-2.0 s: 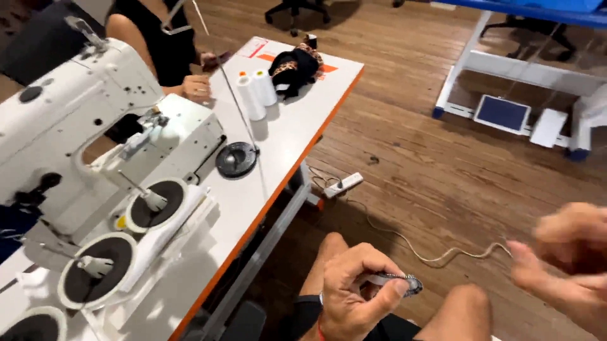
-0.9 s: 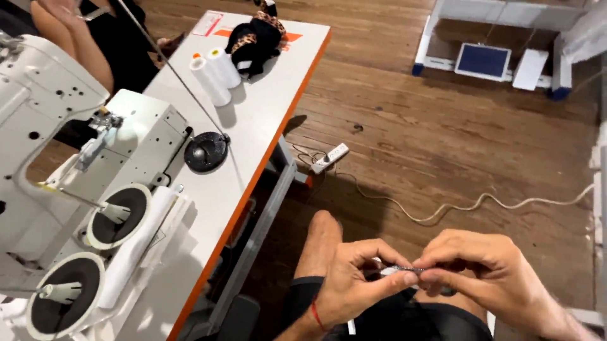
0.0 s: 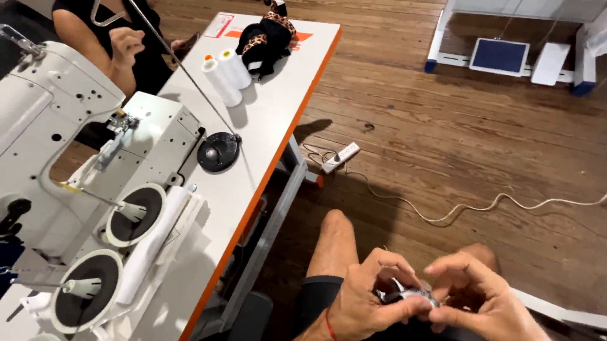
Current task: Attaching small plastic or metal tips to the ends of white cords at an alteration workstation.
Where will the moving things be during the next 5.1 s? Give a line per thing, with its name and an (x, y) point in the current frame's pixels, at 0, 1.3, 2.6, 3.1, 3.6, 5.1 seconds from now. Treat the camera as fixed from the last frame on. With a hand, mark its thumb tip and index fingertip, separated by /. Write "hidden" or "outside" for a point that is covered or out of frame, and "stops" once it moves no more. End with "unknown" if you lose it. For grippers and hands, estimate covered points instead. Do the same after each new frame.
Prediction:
white fabric cord with dark stitching: (413, 296) (415, 306) (412, 295) (410, 296) (409, 296) (365, 282)
left hand: (426, 307)/(407, 272) (419, 327)/(409, 303) (401, 315)/(405, 318) unknown
right hand: (434, 318)/(427, 274) (434, 330)/(421, 327) unknown

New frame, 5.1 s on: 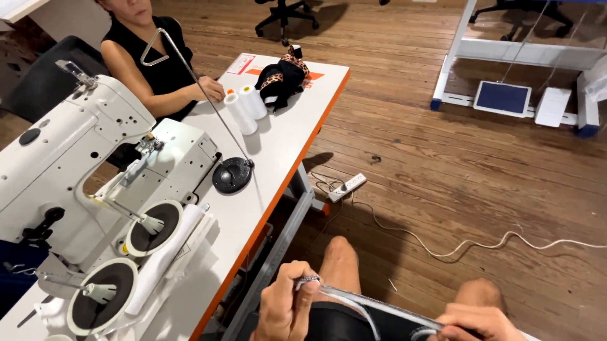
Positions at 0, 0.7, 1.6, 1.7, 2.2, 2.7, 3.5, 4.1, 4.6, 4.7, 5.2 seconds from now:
white fabric cord with dark stitching: (365, 302) (348, 269) (332, 284) (327, 289) (299, 324) (300, 296) (430, 298) (447, 314) (442, 330) (442, 328) (434, 333)
left hand: (313, 284)/(317, 282) (227, 232)/(233, 236) (136, 260)/(139, 256) (107, 273)/(109, 271) outside (41, 306)/(36, 313) (436, 302)/(430, 298) (448, 316)/(444, 307) (445, 334)/(440, 297) (444, 333)/(437, 298) outside/(433, 303)
right hand: (438, 333)/(434, 340) (488, 307)/(481, 323) (565, 306)/(558, 321) (570, 307)/(561, 322) (567, 301)/(566, 316) (555, 285)/(549, 295) (543, 314)/(535, 277) (463, 322)/(458, 318) outside/(437, 320) outside/(439, 327) outside/(431, 332)

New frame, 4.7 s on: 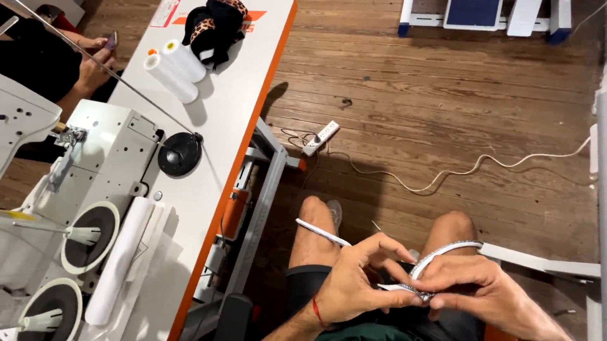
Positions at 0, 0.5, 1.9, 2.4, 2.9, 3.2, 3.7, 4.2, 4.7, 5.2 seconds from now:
white fabric cord with dark stitching: (417, 293) (409, 298) (406, 292) (405, 288) (389, 272) (383, 271) (349, 256) (299, 234) (369, 231) (363, 246)
left hand: (419, 301)/(410, 263) (415, 312)/(406, 269) (405, 300)/(400, 291) (397, 290)/(394, 286) (366, 267)/(366, 267) (365, 272)/(372, 274) (272, 239)/(282, 235) (125, 223)/(135, 225) (336, 217)/(350, 208) (349, 222)/(345, 212)
right hand: (431, 308)/(414, 290) (420, 309)/(407, 296) (423, 299)/(415, 294) (415, 294)/(403, 280) (419, 285)/(413, 277) (416, 281)/(413, 292) (422, 281)/(418, 284) (476, 234)/(479, 254) (402, 244)/(395, 250) (387, 260)/(389, 276)

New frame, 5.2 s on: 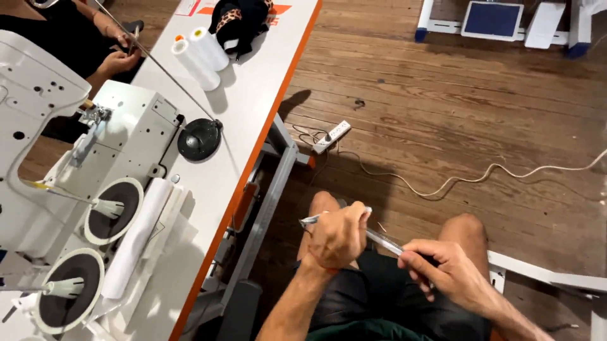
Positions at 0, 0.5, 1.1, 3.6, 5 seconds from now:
white fabric cord with dark stitching: (379, 240) (339, 228) (331, 218) (310, 290) (355, 315)
left hand: (368, 215)/(365, 205) (274, 180)/(272, 174) (254, 169)/(252, 167) (321, 324)/(338, 322) (354, 319)/(348, 314)
right hand: (403, 255)/(403, 272) (415, 269)/(414, 286) (416, 265)/(416, 281) (371, 277)/(354, 282) (359, 310)/(349, 298)

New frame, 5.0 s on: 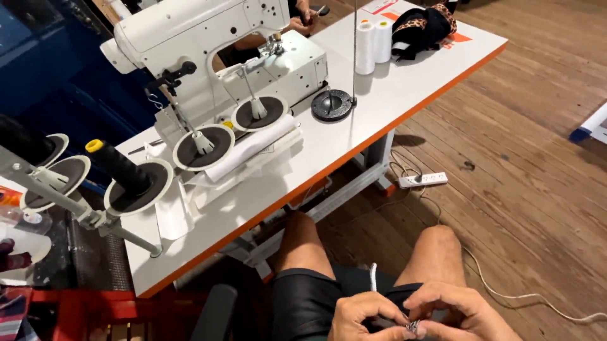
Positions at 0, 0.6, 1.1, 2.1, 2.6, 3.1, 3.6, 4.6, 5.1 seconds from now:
white fabric cord with dark stitching: (412, 329) (405, 304) (389, 304) (259, 291) (239, 282) (247, 262) (413, 267) (435, 332) outside
left hand: (415, 329)/(408, 321) (394, 302)/(388, 304) (377, 295)/(374, 300) outside/(46, 300) unknown
right hand: (414, 329)/(408, 312) (430, 311)/(429, 307) (405, 317)/(404, 319) (473, 304)/(470, 322) (489, 285)/(489, 304) (503, 275)/(501, 286) (539, 262)/(535, 256) outside/(448, 317) outside

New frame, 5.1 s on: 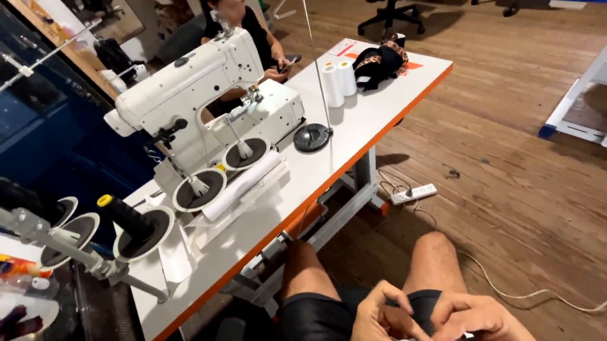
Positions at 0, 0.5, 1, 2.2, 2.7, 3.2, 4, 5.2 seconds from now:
white fabric cord with dark stitching: (441, 337) (420, 337) (410, 320) (267, 330) (352, 295) (432, 333) outside outside
left hand: (430, 334)/(407, 311) (428, 340)/(430, 334) (402, 314)/(395, 316) outside (120, 312)/(152, 303) (452, 339)/(444, 331) outside outside/(439, 340)
right hand: outside outside/(438, 339) (432, 329)/(425, 323) (492, 321)/(486, 323) (546, 272)/(543, 285) (583, 331)/(529, 284) outside outside/(448, 339)

